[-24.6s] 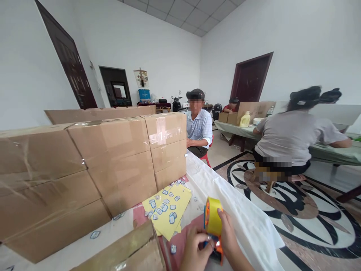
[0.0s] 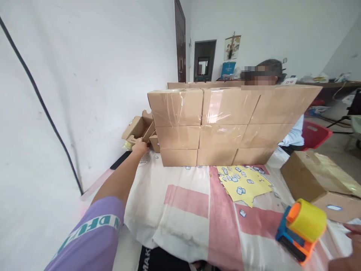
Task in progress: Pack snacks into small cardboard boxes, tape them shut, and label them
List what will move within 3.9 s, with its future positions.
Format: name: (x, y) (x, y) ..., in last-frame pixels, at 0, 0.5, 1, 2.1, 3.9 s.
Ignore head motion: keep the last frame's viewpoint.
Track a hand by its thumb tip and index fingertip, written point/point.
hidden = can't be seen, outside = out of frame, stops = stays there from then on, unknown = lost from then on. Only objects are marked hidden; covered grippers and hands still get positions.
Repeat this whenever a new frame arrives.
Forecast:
small open cardboard box with notched flaps: hidden hidden (149, 202) (197, 198) hidden

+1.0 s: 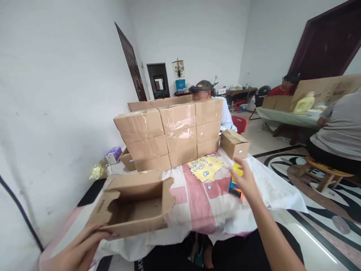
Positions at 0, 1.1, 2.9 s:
small open cardboard box with notched flaps: (134, 205) (174, 189) hidden
left hand: (107, 234)/(119, 231) (141, 152)/(136, 150) unknown
right hand: (228, 168)/(232, 158) (192, 213)/(192, 191) unknown

